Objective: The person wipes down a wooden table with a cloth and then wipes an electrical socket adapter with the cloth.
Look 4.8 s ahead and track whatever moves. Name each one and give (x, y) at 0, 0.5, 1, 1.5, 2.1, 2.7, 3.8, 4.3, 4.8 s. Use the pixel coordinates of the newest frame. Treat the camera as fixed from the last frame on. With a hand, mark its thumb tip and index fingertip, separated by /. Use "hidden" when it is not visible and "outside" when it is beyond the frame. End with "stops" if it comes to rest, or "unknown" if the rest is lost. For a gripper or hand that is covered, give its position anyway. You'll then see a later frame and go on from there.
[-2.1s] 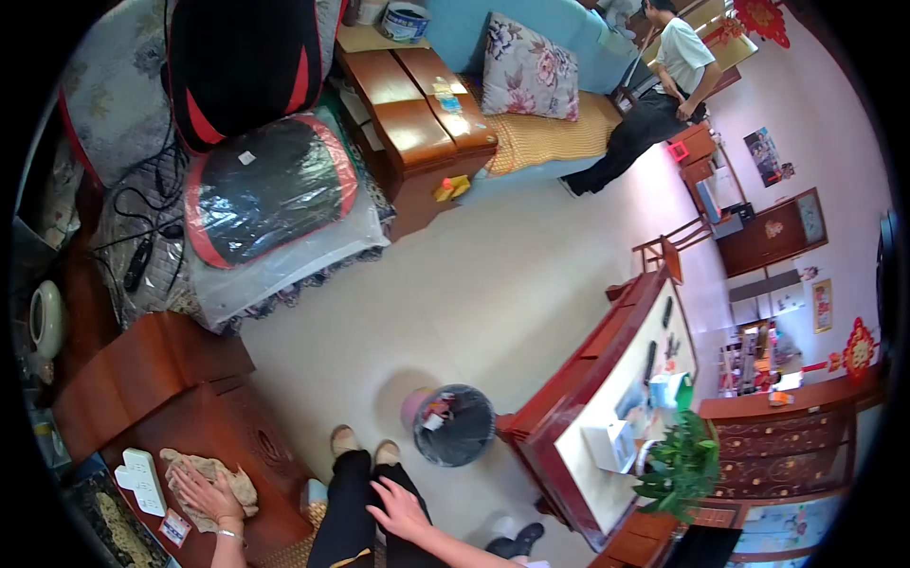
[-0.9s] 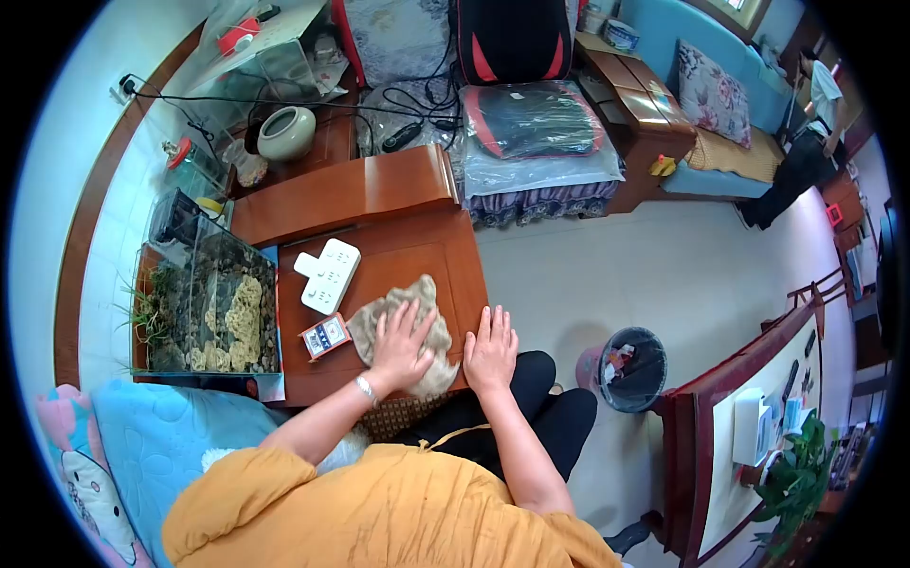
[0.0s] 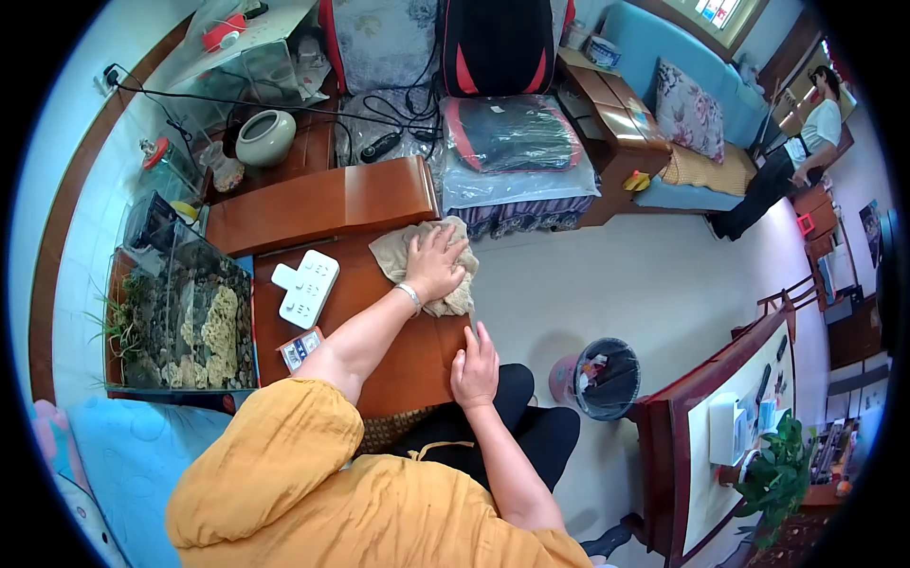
beige cleaning cloth: (428, 266) (436, 369) (399, 293) (394, 287) (387, 354) (387, 354) (475, 387) (453, 337) (446, 320)
white socket adapter: (306, 288) (306, 288) (306, 288) (306, 288) (308, 285) (312, 260) (416, 319) (441, 322) (425, 337)
left hand: (461, 269)/(463, 241) (458, 402)/(472, 371) (409, 290)/(410, 260) (411, 293)/(406, 259) (327, 311)/(282, 276) (323, 295)/(282, 251) (408, 355)/(376, 297) (427, 356)/(413, 307) (431, 360)/(420, 316)
right hand: (459, 352)/(468, 327) (503, 360)/(509, 343) (454, 359)/(469, 335) (448, 358)/(462, 334) (449, 359)/(462, 336) (448, 359)/(462, 337) (504, 394)/(501, 383) (422, 370)/(432, 336) (434, 336)/(448, 307)

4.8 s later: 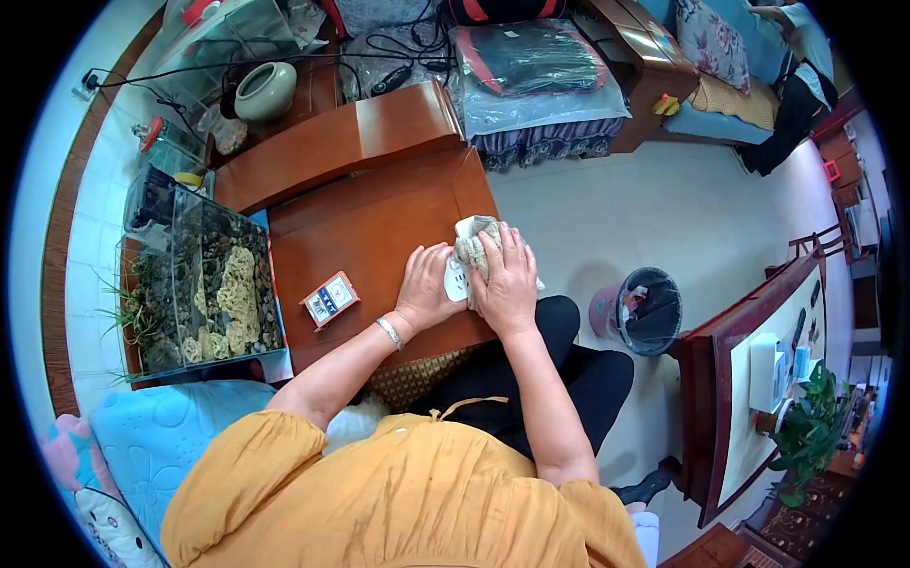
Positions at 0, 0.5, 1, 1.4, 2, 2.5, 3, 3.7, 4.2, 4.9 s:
beige cleaning cloth: (482, 251) (471, 290) (482, 269) (487, 256) (483, 286) (642, 452) (615, 510) (625, 480) (624, 487) (648, 453)
white socket adapter: (461, 271) (492, 258) (490, 251) (470, 260) (478, 251) (615, 386) (604, 507) (595, 486) (602, 490) (656, 451)
left hand: (468, 296)/(453, 249) (462, 290)/(455, 251) (467, 292)/(453, 248) (472, 295)/(458, 249) (460, 293)/(465, 248) (596, 418)/(627, 383) (581, 520)/(610, 520) (581, 496)/(613, 487) (592, 501)/(621, 495) (636, 460)/(651, 453)
right hand: (471, 269)/(484, 235) (459, 320)/(460, 290) (475, 291)/(474, 262) (505, 277)/(501, 252) (480, 304)/(480, 289) (663, 477)/(672, 453) (603, 512)/(630, 508) (621, 490)/(634, 491) (621, 498)/(640, 498) (629, 460)/(649, 456)

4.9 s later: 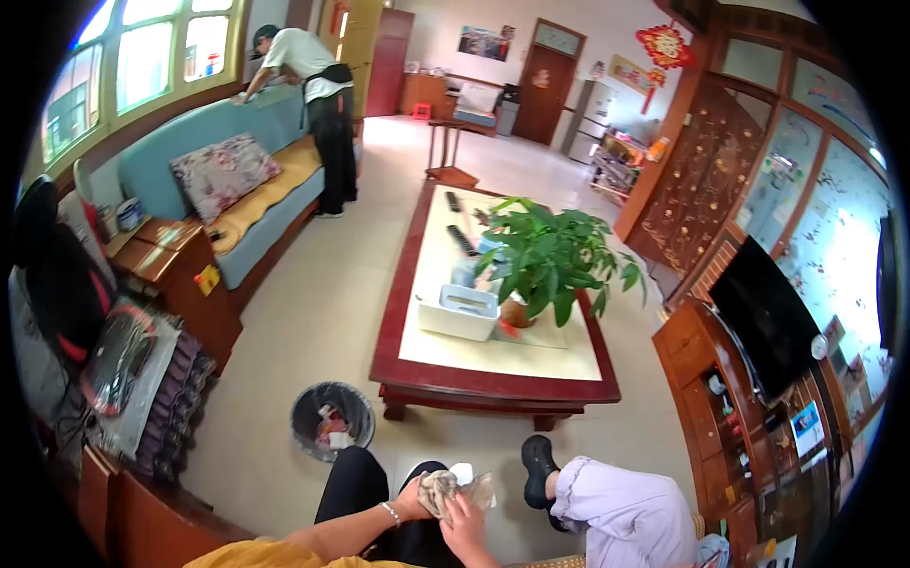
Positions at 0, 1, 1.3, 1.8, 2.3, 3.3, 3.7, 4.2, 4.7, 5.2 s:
beige cleaning cloth: (449, 493) (466, 504) (456, 490) (455, 510) (467, 491) (457, 502) (479, 484) (460, 482) (459, 483) (458, 495)
white socket adapter: (461, 479) (476, 487) (469, 480) (460, 487) (471, 485) (459, 482) (455, 499) (464, 500) (466, 500) (465, 482)
right hand: (439, 519)/(444, 498) (463, 525)/(462, 508) (458, 502)/(462, 483) (446, 532)/(444, 520) (449, 507)/(455, 485) (440, 519)/(445, 500) (477, 500)/(487, 477) (441, 497)/(450, 475) (442, 498)/(452, 475) (438, 520)/(441, 498)

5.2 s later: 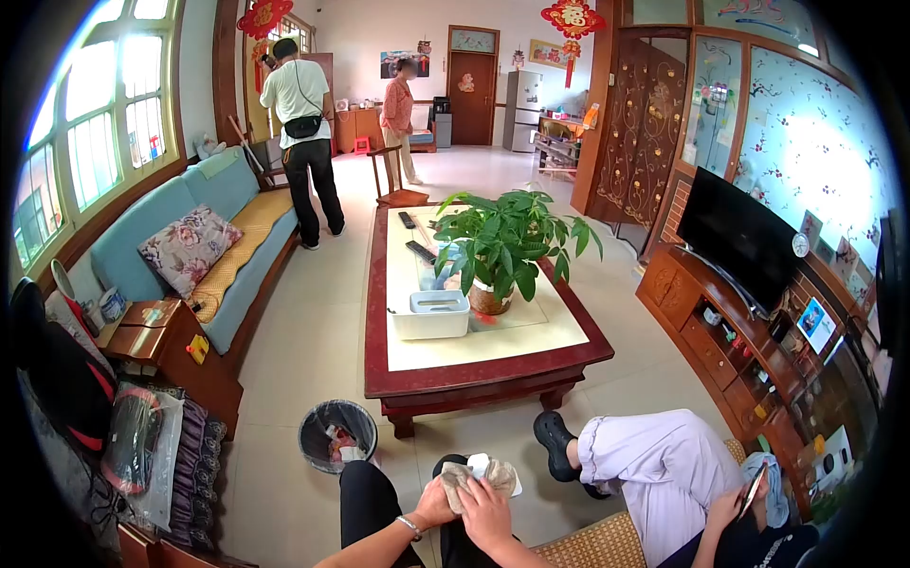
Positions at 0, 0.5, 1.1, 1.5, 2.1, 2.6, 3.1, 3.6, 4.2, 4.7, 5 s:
beige cleaning cloth: (475, 481) (489, 489) (477, 478) (475, 481) (483, 489) (485, 493) stops
right hand: (462, 511)/(459, 489) (504, 513)/(488, 500) (482, 491)/(478, 468) (464, 497)/(469, 470) (469, 510)/(463, 488) (475, 516)/(464, 497) (487, 517)/(478, 498) stops

